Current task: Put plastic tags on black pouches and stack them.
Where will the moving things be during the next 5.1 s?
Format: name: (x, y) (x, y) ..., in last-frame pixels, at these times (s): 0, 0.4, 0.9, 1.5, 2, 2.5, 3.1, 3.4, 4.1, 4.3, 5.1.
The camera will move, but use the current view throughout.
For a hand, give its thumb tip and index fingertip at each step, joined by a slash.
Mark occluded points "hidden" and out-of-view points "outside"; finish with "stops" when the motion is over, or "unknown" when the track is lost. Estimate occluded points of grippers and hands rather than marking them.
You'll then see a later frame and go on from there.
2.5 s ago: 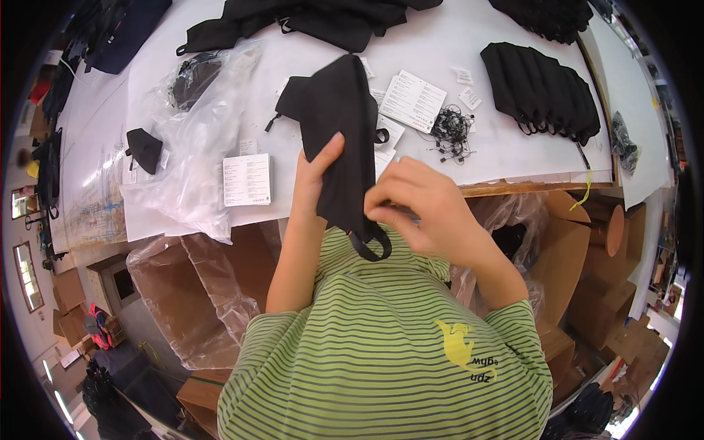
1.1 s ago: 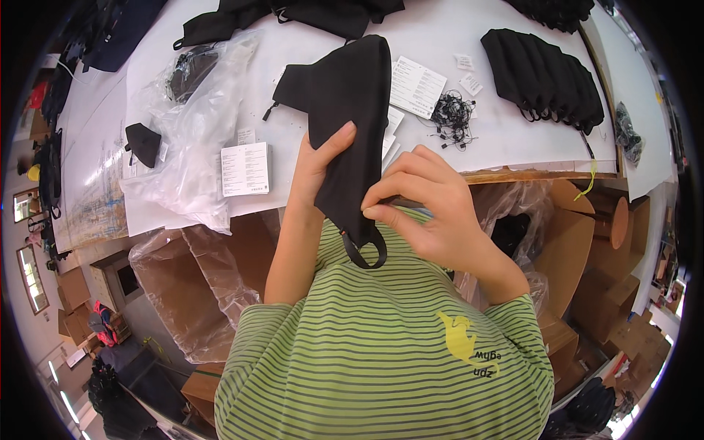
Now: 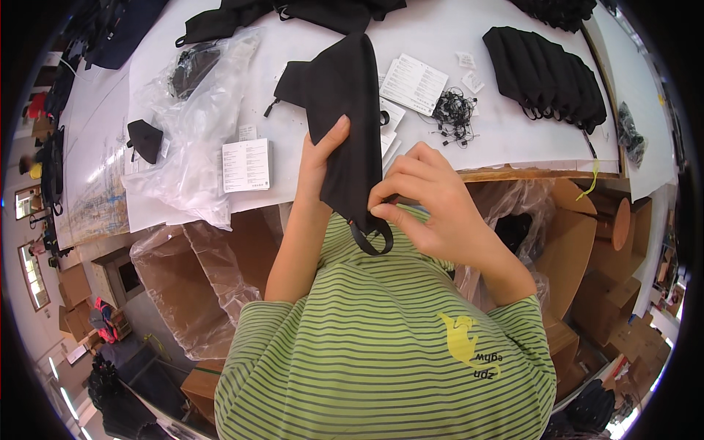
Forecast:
black zip pouch: (349, 134) (379, 129) (414, 140) (609, 97) (595, 108) (577, 77) (591, 56) (596, 57) (569, 60) (549, 19) hidden
row of stacked black pouches: (544, 77) (544, 77) (544, 77) (544, 77) (544, 77) (544, 68) (555, 46) (558, 48) (524, 51) (495, 13) outside
left hand: (338, 113)/(352, 112) (345, 122)/(348, 106) (373, 137)/(363, 127) (358, 149)/(367, 154) (482, 88)/(471, 79) (530, 64)/(499, 54) (547, 34)/(517, 27) (542, 32)/(507, 29) (511, 37)/(484, 26) outside unknown
right hand: (384, 209)/(385, 201) (382, 187)/(388, 144) (454, 153)/(459, 137) (619, 128)/(613, 124) (598, 116)/(597, 125) (580, 95)/(571, 95) (590, 68)/(585, 74) (602, 73)/(601, 84) (567, 82)/(556, 85) (549, 45)/(534, 50) unknown

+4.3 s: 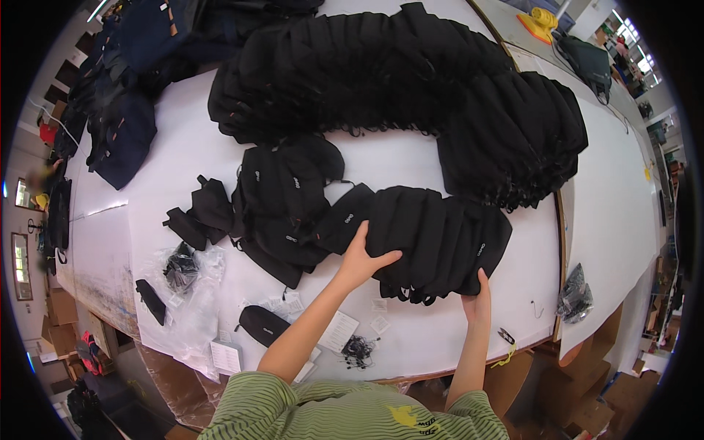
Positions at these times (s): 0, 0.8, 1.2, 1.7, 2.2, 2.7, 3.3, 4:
black zip pouch: (489, 246) (396, 10) hidden hidden hidden hidden hidden hidden
row of stacked black pouches: (431, 240) (336, 33) (310, 56) (310, 56) hidden hidden hidden hidden
black zip pouch with white logo: (343, 218) (343, 218) (349, 221) (343, 240) stops
black plastic tag string: hidden hidden hidden hidden hidden hidden (358, 368) (371, 376)
left hand: (401, 253)/(383, 219) (264, 28)/(262, 46) (257, 185)/(253, 172) (244, 350)/(263, 352) (237, 348)/(233, 339) (238, 351)/(215, 336) (234, 346)/(210, 335) (233, 346)/(208, 336)
right hand: (483, 266)/(473, 257) (413, 8)/(427, 20) (367, 220)/(372, 205) (396, 334)/(388, 333) (347, 346)/(349, 343) (348, 354)/(353, 354) (357, 368)/(361, 367) (382, 377)/(381, 368)

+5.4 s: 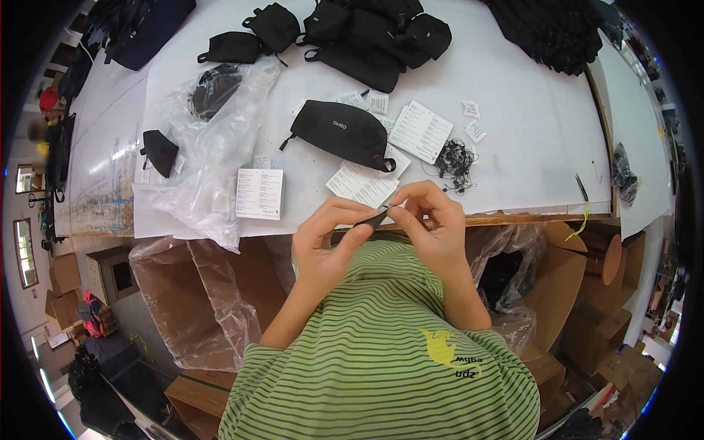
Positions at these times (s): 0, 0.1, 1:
black plastic tag string: (391, 207) (388, 215) (417, 201)
printed paper hang tag: (371, 221) (369, 238) (417, 227)
left hand: (367, 222)/(365, 213) (368, 221)/(371, 215) (377, 153)/(379, 140)
right hand: (389, 209)/(395, 200) (391, 213)/(397, 204) (422, 216)/(419, 214)

